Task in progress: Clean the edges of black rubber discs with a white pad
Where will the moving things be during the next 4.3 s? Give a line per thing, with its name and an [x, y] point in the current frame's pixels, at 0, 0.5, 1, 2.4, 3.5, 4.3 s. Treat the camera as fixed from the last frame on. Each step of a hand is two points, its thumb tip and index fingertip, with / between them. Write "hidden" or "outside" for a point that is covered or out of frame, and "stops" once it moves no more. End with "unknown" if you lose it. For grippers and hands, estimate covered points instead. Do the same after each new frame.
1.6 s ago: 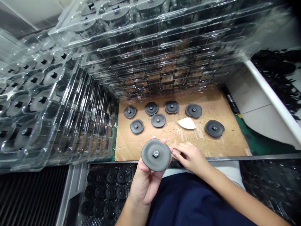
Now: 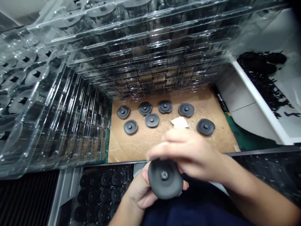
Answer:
black rubber disc: [165, 178] [164, 171] [154, 164] [155, 169] hidden [153, 165]
white wedge-shaped pad: hidden [173, 148] [163, 147] [155, 156] hidden [185, 159]
left hand: [164, 171]/[178, 165] [153, 173]/[170, 154] [148, 180]/[153, 145] [150, 172]/[157, 144] unknown
right hand: [164, 156]/[152, 162] [182, 153]/[168, 147] [171, 150]/[157, 151] [170, 158]/[151, 162] [167, 172]/[148, 173] [185, 153]/[176, 147]

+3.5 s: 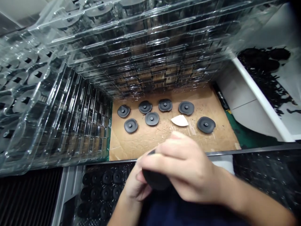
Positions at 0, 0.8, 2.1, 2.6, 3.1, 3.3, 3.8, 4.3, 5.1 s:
black rubber disc: hidden [152, 161] [152, 156] [147, 158] [150, 160] [146, 159] [153, 165] [149, 163] [156, 161]
white wedge-shaped pad: hidden [185, 156] [154, 167] [157, 152] [157, 133] [168, 149] [155, 150] [134, 152] [158, 138]
right hand: [164, 168]/[146, 169] [183, 150]/[175, 145] [151, 167]/[139, 166] [172, 153]/[156, 161] [160, 132]/[148, 131] [168, 144]/[163, 142] [152, 155]/[141, 163] [148, 148]/[135, 153] [170, 146]/[162, 144]

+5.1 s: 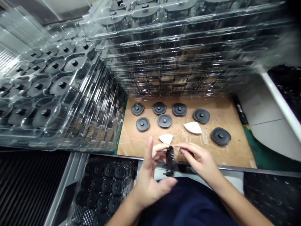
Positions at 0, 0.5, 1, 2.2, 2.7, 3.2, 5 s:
black rubber disc: [170, 161] [184, 175] [154, 223] outside [142, 205] outside hidden
left hand: [170, 180]/[151, 140] [194, 196]/[166, 146] outside/[150, 217] outside [132, 209]/[135, 206] outside [163, 150]/[168, 149]
right hand: [182, 149]/[174, 146] [195, 184]/[191, 172] outside/[165, 214] outside [157, 220]/[155, 194] unknown

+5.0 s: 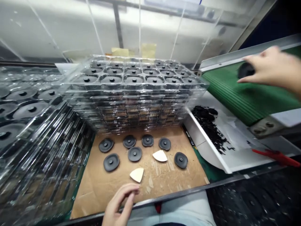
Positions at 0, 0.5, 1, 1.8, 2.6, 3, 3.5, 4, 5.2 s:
white wedge-shaped pad: [137, 175] [137, 175] [137, 175] [137, 175] [149, 184] [138, 187] [134, 183] [162, 176] hidden
black rubber disc: hidden hidden [187, 195] [119, 199] [118, 195] [128, 196] [137, 192] [140, 184] hidden

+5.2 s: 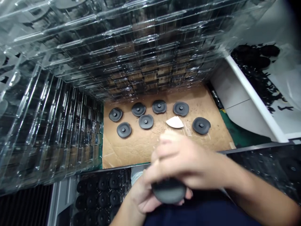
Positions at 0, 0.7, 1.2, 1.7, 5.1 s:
white wedge-shaped pad: hidden [166, 138] [171, 141] [143, 173] [160, 143]
black rubber disc: hidden [156, 166] [151, 153] hidden [153, 170]
right hand: [160, 170]/[149, 179] [168, 143]/[161, 135] [168, 146]/[160, 139] [159, 175]/[143, 171] [168, 145]/[154, 147]

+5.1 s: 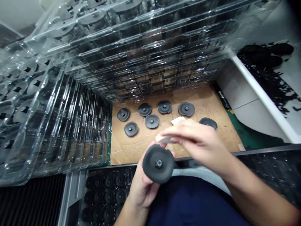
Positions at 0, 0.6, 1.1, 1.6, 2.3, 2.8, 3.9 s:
white wedge-shaped pad: [165, 139] [174, 144] [155, 169] [165, 142] [162, 160] [178, 159] hidden
black rubber disc: [159, 164] [157, 157] [157, 163] [157, 170] [156, 168] [157, 156] [164, 176]
left hand: [149, 177]/[153, 144] [154, 166]/[154, 141] unknown
right hand: [173, 140]/[160, 142] [175, 145]/[165, 136] [166, 173]/[151, 171] [174, 142]/[160, 142] [170, 156]/[151, 161] [181, 158]/[171, 152] [159, 157]/[150, 161]

